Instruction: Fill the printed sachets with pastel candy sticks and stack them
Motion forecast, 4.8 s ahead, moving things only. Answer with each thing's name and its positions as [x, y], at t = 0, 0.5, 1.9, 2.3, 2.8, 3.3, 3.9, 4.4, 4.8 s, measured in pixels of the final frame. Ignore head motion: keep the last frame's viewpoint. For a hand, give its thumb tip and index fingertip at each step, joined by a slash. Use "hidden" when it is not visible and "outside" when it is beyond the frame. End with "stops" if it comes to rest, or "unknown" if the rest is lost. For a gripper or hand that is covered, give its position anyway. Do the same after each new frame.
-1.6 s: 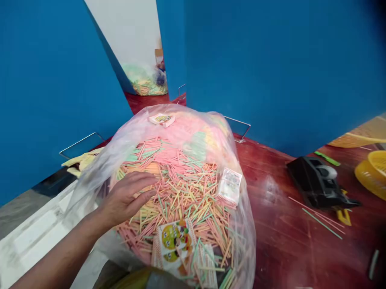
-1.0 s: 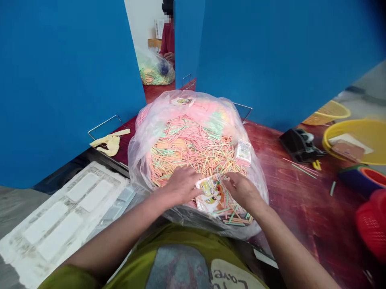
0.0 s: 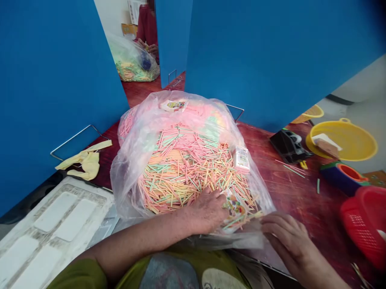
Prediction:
large clear plastic bag of pastel candy sticks: [190, 167] [194, 170] [210, 182] [206, 191] stops
stack of empty printed sachets: [232, 209] [227, 198] [227, 198] [229, 209] [229, 214] [230, 215] [237, 224] stops
left hand: [223, 218]/[222, 214] [172, 227]/[175, 219] [146, 215]/[155, 214] [165, 237]/[171, 214] [215, 197]/[214, 168] [215, 180]/[216, 160] [203, 199]/[202, 194] [224, 172]/[223, 178] [209, 163]/[212, 165]
right hand: [265, 236]/[256, 233] [264, 221]/[262, 221] [222, 235]/[221, 243] [225, 218]/[219, 205] [230, 215]/[225, 211] [234, 207]/[231, 206] [218, 180]/[217, 181] [211, 185]/[214, 158] [213, 179]/[207, 160]

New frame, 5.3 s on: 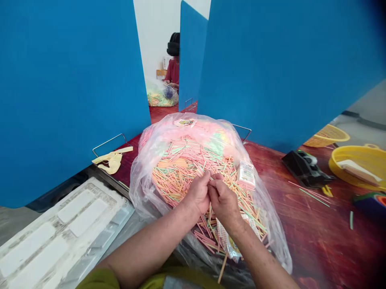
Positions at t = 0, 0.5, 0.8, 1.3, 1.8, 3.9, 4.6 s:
printed cartoon sachet: hidden hidden [245, 231] [238, 224] [236, 227] [204, 188] [211, 195]
bunch of pastel candy sticks: [209, 179] [236, 205] hidden hidden hidden hidden hidden
left hand: [210, 167]/[214, 175] [239, 217]/[240, 211] [247, 236]/[245, 225] [242, 220]/[245, 224] [242, 218]/[242, 224] [192, 190]/[199, 182] [205, 198]/[212, 188]
right hand: [211, 186]/[206, 183] [248, 204]/[241, 210] [279, 239]/[272, 247] [262, 232]/[252, 233] [255, 229]/[246, 228] [218, 172]/[216, 174] [218, 199]/[215, 179]

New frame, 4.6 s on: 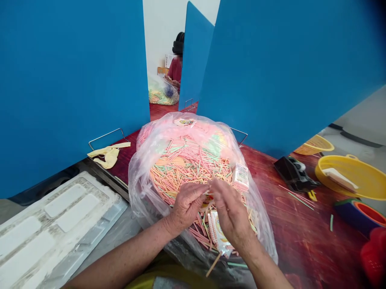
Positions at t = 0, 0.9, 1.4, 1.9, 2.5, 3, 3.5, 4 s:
printed cartoon sachet: [207, 195] [290, 218] stops
left hand: [204, 198]/[211, 189] [173, 194]/[173, 190] [176, 190]/[176, 185] unknown
right hand: [216, 199]/[215, 179] [241, 196]/[242, 194] [195, 190]/[196, 191] [197, 184]/[195, 181] [211, 176]/[207, 175] [211, 194]/[204, 195] [251, 225]/[249, 233] [253, 225]/[247, 226]

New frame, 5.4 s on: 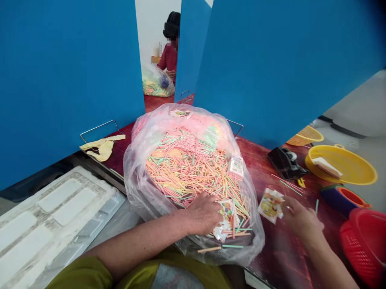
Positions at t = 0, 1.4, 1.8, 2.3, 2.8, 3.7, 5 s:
printed cartoon sachet: hidden hidden hidden hidden hidden [233, 206] [237, 197]
bunch of pastel candy sticks: hidden [199, 161] [200, 166] [206, 175] [219, 184] hidden hidden
left hand: [219, 225]/[213, 222] [198, 148]/[202, 152] [212, 166]/[210, 174] [215, 183]/[206, 187] [220, 191]/[218, 187] [219, 197]/[216, 201] [223, 192]/[216, 196]
right hand: [280, 201]/[279, 198] [205, 168]/[206, 162] [217, 162]/[213, 158] [213, 168]/[209, 175] [231, 183]/[225, 188] [249, 206]/[244, 206] [257, 203]/[251, 199]

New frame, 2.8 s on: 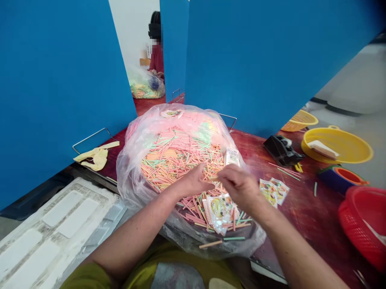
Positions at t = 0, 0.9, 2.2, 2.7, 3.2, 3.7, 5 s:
printed cartoon sachet: hidden [223, 199] [225, 190] [223, 189] [235, 188] [275, 193] [275, 193]
left hand: [215, 186]/[212, 182] [216, 192]/[214, 196] [219, 187]/[212, 192] [218, 186]/[217, 192] [227, 190]/[232, 188] [216, 212]/[213, 211] [205, 160]/[207, 162]
right hand: [223, 177]/[219, 182] [244, 197]/[240, 198] [251, 193]/[246, 190] [241, 193]/[231, 189] [249, 199]/[247, 178] [220, 170]/[219, 170] [211, 156]/[207, 151]

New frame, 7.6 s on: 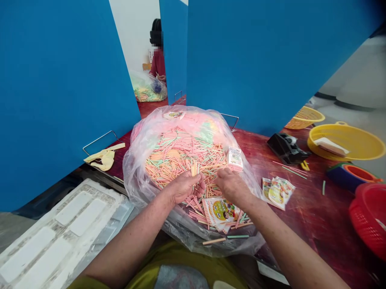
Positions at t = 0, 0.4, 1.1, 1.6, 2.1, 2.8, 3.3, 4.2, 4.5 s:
printed cartoon sachet: hidden hidden [232, 206] [231, 208] [239, 198] [229, 198] [218, 194] [218, 193] [232, 198]
bunch of pastel candy sticks: [195, 172] [203, 175] hidden hidden hidden hidden hidden hidden hidden
left hand: [205, 175]/[204, 180] [214, 177]/[215, 179] [226, 207]/[223, 198] [225, 199]/[223, 202] [231, 197]/[221, 203] [220, 197]/[223, 199] [213, 197]/[221, 196] [211, 193]/[215, 190] [226, 201]/[229, 203]
right hand: [219, 181]/[219, 187] [212, 178]/[207, 181] [251, 210]/[248, 217] [242, 212]/[234, 214] [265, 205]/[257, 197] [255, 206]/[238, 198] [230, 207]/[218, 187] [238, 171]/[234, 170] [269, 195]/[276, 182]

